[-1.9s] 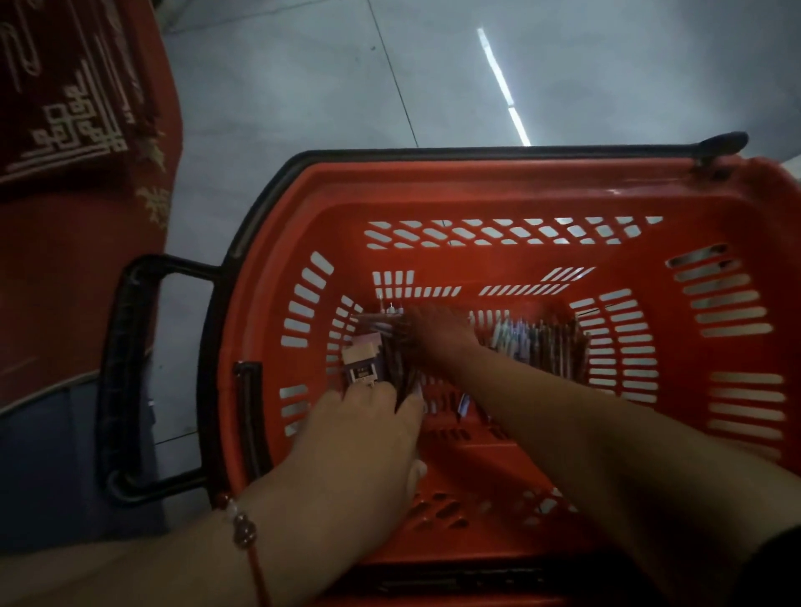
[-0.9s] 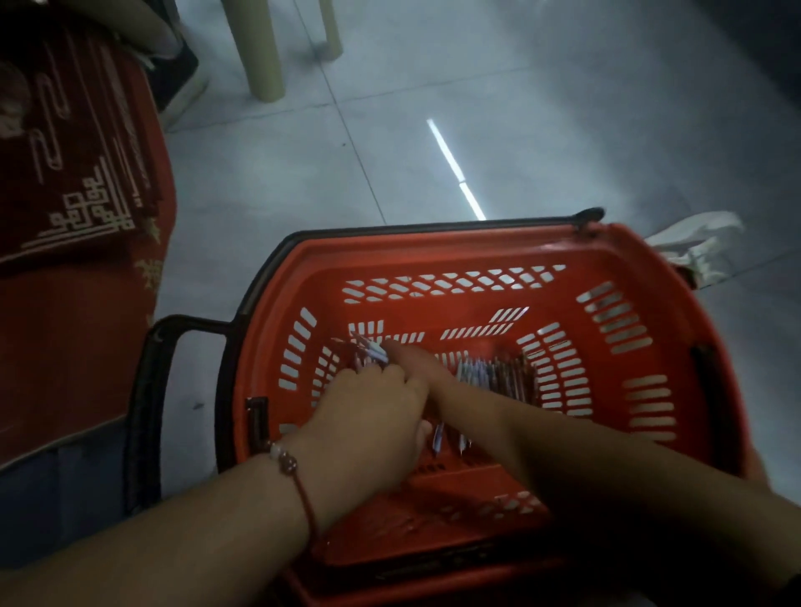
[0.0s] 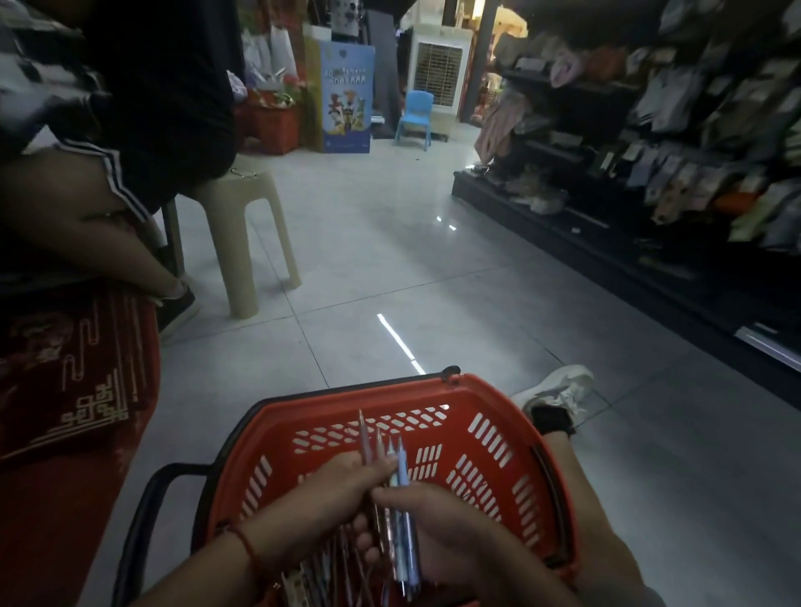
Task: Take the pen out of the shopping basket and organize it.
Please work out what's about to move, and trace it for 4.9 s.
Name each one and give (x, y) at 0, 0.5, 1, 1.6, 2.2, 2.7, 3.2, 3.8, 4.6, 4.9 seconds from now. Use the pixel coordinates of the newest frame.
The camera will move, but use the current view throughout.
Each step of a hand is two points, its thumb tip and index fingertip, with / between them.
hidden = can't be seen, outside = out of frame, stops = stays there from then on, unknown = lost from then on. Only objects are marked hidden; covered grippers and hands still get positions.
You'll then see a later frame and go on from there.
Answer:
lavender-blue pen: (405, 507) (426, 525) (440, 473) (434, 481) hidden hidden hidden hidden hidden hidden
white and pale blue pen: (393, 513) (348, 463) hidden hidden hidden hidden (386, 526) (426, 488) hidden hidden
dusky pink pen: (368, 463) (340, 420) (359, 471) (362, 500) (345, 545) (345, 561) (376, 532) (355, 508) (357, 523) (351, 529)
left hand: (399, 453)/(404, 491) (358, 416)/(363, 428) (351, 483)/(342, 484) (342, 504)/(345, 507) (325, 544)/(339, 533) (326, 552)/(343, 543) (358, 524)/(381, 512) (333, 506)/(342, 512) (335, 522)/(349, 523) (330, 526)/(343, 528)
right hand: (367, 489)/(352, 521) (389, 488)/(376, 501) (445, 477)/(439, 467) (426, 476)/(424, 486) (415, 541)/(419, 541) (382, 510)/(391, 523) (400, 529)/(400, 528) (453, 505)/(436, 491) (432, 477)/(428, 476) (412, 512)/(416, 505)

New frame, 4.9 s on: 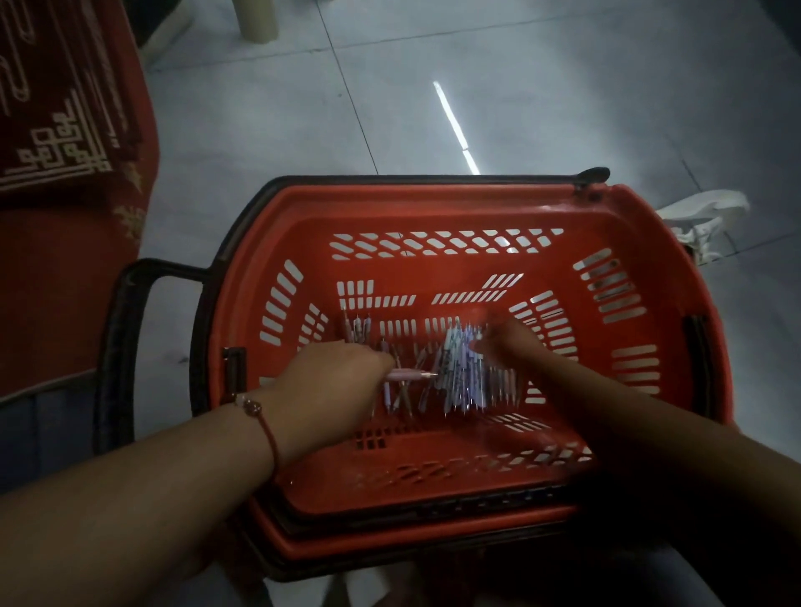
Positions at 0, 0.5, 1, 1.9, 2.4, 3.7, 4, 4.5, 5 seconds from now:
dusky pink pen: (405, 374) (392, 386) (440, 402) (517, 351) hidden hidden hidden hidden hidden
pink pen: hidden hidden hidden (412, 387) (391, 396) hidden hidden hidden hidden
left hand: (379, 366)/(395, 370) (374, 377)/(389, 377) (424, 387)/(442, 386) (408, 383)/(410, 376) (396, 387)/(382, 390) (397, 395)/(389, 349) (381, 407)/(373, 367) stops
right hand: (469, 342)/(474, 336) (458, 344)/(466, 342) (435, 397)/(431, 404) (525, 374)/(531, 378) (494, 363)/(501, 365) (521, 375)/(523, 381) (429, 379)/(436, 388) (394, 376)/(402, 364) (385, 371)/(408, 346)

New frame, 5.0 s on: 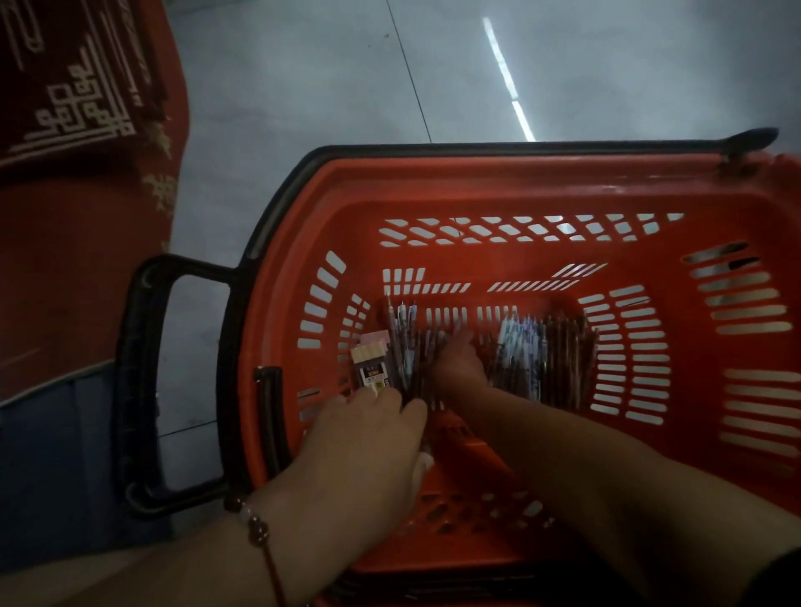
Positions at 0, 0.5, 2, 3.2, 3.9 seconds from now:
olive brown pen: hidden hidden outside (604, 358) hidden
pale turquoise pen: hidden hidden (622, 573) (496, 418) (540, 420)
lavender patterned pen: hidden hidden (474, 427) hidden (505, 417)
periwinkle blue pen: hidden hidden hidden (353, 385) (395, 339)
olive green pen: hidden hidden hidden (330, 396) (375, 348)
left hand: (440, 439)/(432, 384) (432, 446)/(424, 398) (527, 225)/(525, 258) (458, 410)/(487, 410) (484, 416)/(507, 403)
right hand: (431, 364)/(457, 338) (427, 375)/(437, 361) (582, 492)/(527, 486) (599, 345)/(596, 350) (534, 345)/(523, 363)

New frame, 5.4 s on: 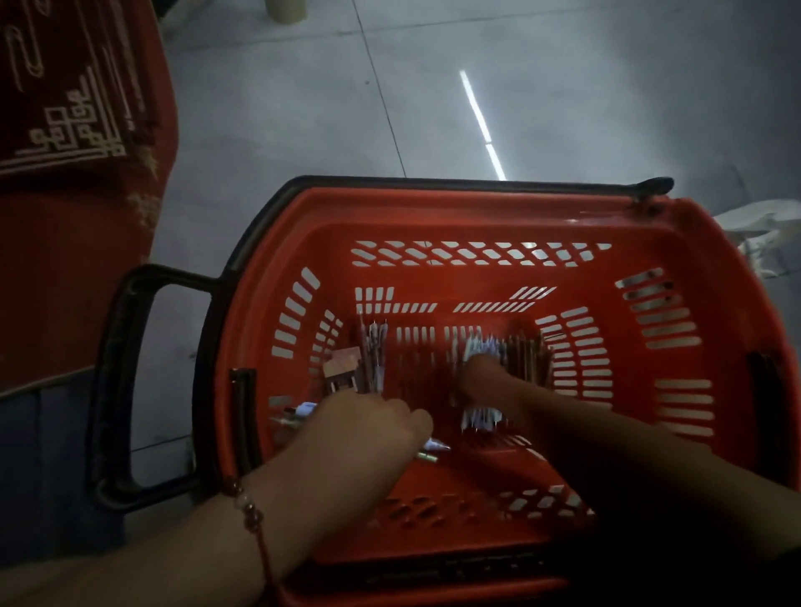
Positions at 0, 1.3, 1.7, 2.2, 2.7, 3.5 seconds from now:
lavender patterned pen: (433, 446) (526, 443) (497, 435) (470, 408) hidden hidden
periwinkle blue pen: (307, 409) (365, 381) (326, 373) (303, 410) (285, 419) (507, 478)
olive green pen: (290, 423) (342, 385) (301, 387) (275, 429) (257, 441) (316, 429)
left hand: (402, 447)/(417, 432) (441, 448)/(519, 399) (413, 416)/(460, 391) (396, 414)/(423, 391) (368, 422)/(390, 397) (443, 456)/(505, 392)
right hand: (450, 379)/(459, 383) (551, 461)/(531, 457) (530, 456)/(528, 471) (475, 412)/(478, 405) (445, 402)/(448, 400) (509, 494)/(482, 467)

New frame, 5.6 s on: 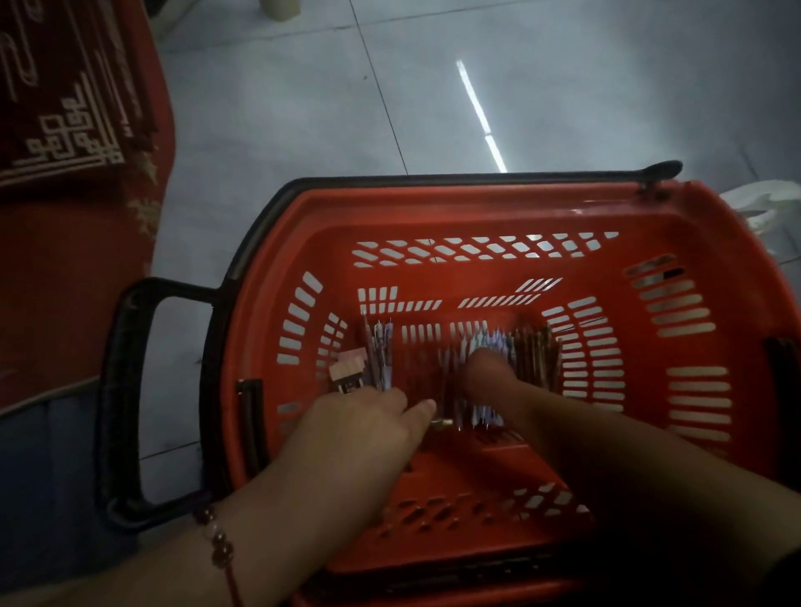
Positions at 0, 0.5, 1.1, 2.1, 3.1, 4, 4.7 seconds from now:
olive green pen: (438, 423) (459, 418) (597, 435) (562, 371) hidden hidden hidden
small bunch of pastel pens: (380, 353) (380, 353) (380, 353) (380, 353) (375, 337) (378, 332) outside
left hand: (414, 426)/(453, 371) (417, 439)/(441, 407) (459, 451)/(455, 422) (471, 430)/(464, 399) (390, 443)/(385, 368) (386, 415)/(382, 365) (549, 307)/(564, 412)
right hand: (463, 373)/(466, 381) (474, 395)/(455, 401) (630, 450)/(626, 451) (550, 343)/(555, 356) (372, 344)/(383, 356) (373, 350)/(364, 359) (514, 480)/(464, 440)

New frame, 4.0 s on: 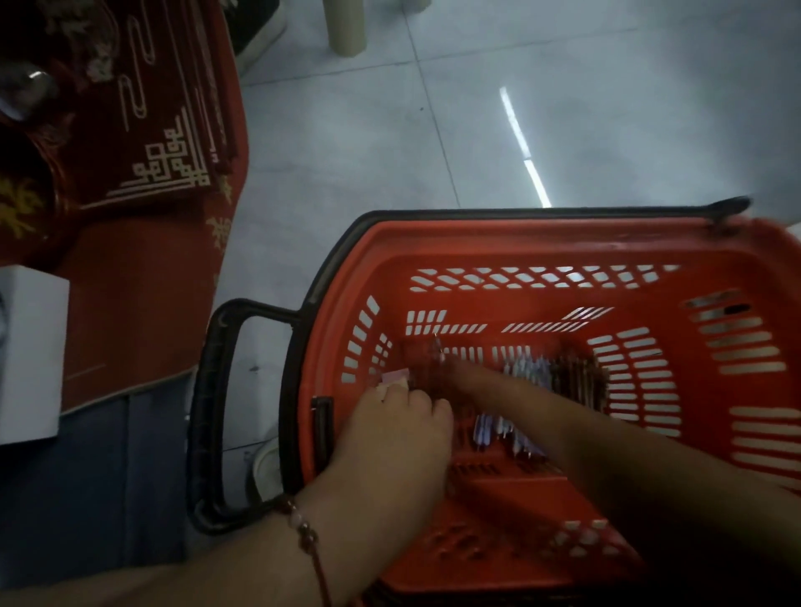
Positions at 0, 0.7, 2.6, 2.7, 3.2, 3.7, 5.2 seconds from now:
light blue pen: hidden outside (641, 433) (635, 421) (571, 370) (523, 379) hidden
blue patterned pen: hidden hidden (526, 450) (524, 454) (503, 458) (491, 439) (562, 397)
small bunch of pastel pens: (438, 354) outside (568, 579) (568, 583) (439, 516) (425, 457) (436, 502)
left hand: (447, 438)/(442, 387) (650, 352)/(655, 454) (503, 452)/(520, 430) (498, 455)/(521, 432) (458, 463)/(480, 445) (439, 464)/(458, 438) (465, 445)/(476, 431)
right hand: (424, 370)/(414, 378) (609, 520)/(547, 472) (626, 470)/(603, 442) (614, 446)/(592, 433) (557, 386)/(558, 394) (516, 397)/(520, 402) (557, 424)/(557, 428)

